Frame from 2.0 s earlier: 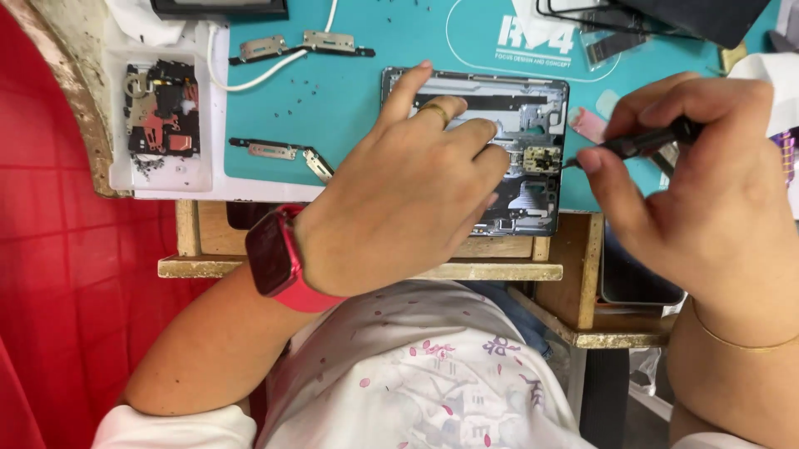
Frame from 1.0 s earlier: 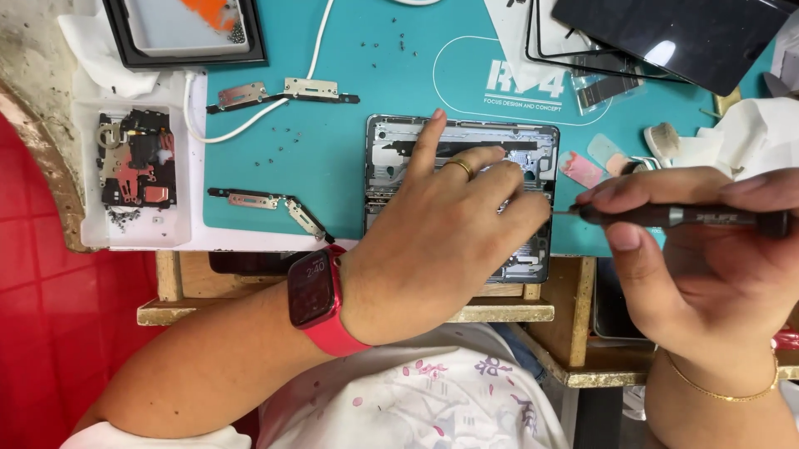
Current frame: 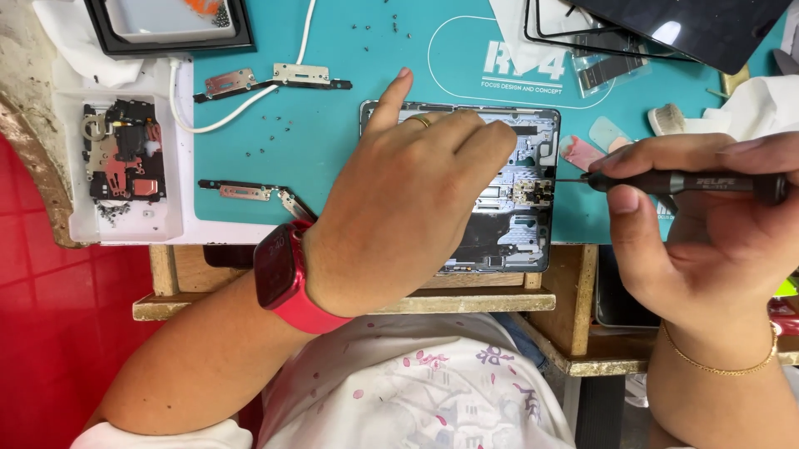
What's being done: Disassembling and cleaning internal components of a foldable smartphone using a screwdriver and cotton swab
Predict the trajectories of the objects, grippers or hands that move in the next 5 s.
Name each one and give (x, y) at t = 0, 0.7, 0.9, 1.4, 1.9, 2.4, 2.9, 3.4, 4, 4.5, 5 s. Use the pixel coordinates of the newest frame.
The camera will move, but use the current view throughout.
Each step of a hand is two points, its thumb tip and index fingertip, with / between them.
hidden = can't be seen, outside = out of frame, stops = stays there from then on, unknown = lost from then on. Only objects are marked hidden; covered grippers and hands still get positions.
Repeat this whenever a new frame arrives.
black precision screwdriver: (677, 183) (669, 178) (662, 179) (655, 183) (658, 179) (633, 193) (642, 183) (644, 186) (675, 184) (661, 187) (644, 186)
left hand: (461, 155)/(489, 162) (431, 53)/(428, 81) (437, 61)/(414, 101) (464, 184)/(487, 199) (469, 149)/(484, 163) (397, 132)/(451, 131) (485, 153)/(528, 138) (496, 171)/(540, 163) (504, 175)/(540, 173) (501, 171)/(543, 160) (484, 167)/(504, 165)
right hand: (620, 184)/(717, 161) (620, 191)/(718, 172) (613, 188)/(711, 170) (607, 191)/(695, 168) (607, 183)/(699, 165) (595, 187)/(615, 176) (605, 185)/(678, 175) (604, 192)/(685, 183) (621, 193)/(637, 170) (612, 194)/(693, 165) (598, 187)/(672, 176)

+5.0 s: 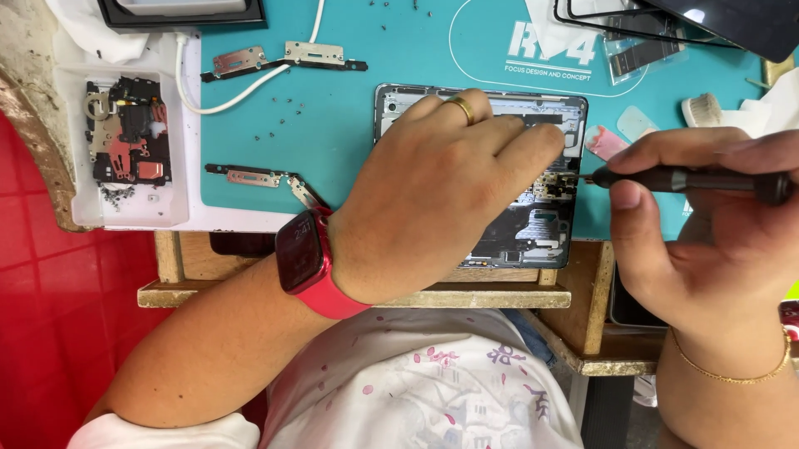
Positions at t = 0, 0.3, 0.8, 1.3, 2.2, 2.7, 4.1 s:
black precision screwdriver: (682, 180) (672, 181) (648, 172) (660, 172) (708, 173) (657, 178) (644, 177)
left hand: (508, 156)/(531, 154) (503, 151)/(523, 152) (519, 143)/(533, 137) (524, 158)/(547, 168) (538, 161)/(588, 142) (513, 147)/(539, 139) (538, 160)/(555, 144)
right hand: (630, 180)/(715, 169) (620, 181)/(708, 173) (584, 181)/(688, 156) (599, 180)/(707, 153) (636, 189)/(641, 160) (615, 183)/(701, 172) (591, 183)/(702, 163)

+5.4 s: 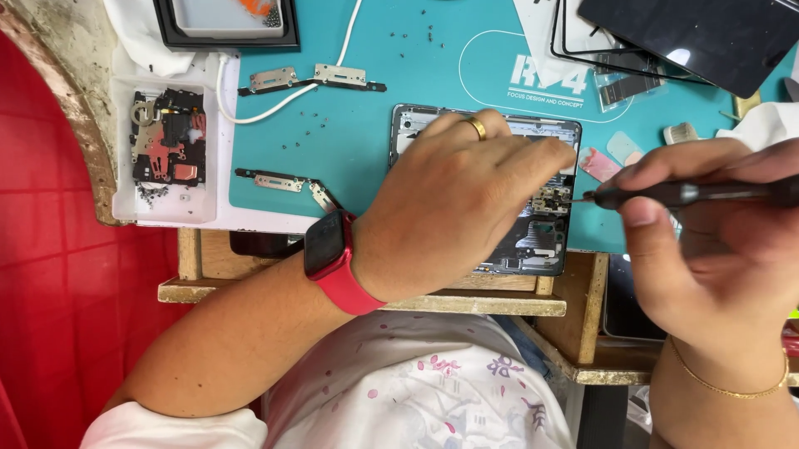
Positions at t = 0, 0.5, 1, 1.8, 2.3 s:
black precision screwdriver: (689, 193) (642, 203) (626, 221) (623, 217) (614, 215)
left hand: (533, 170)/(563, 163) (463, 79)/(482, 77) (401, 43)/outside (521, 155)/(534, 174) (611, 230)/(586, 214)
right hand: (634, 200)/(719, 188) (607, 210)/(688, 198) (587, 227)/(663, 219) (582, 223)/(649, 213) (591, 220)/(627, 211)

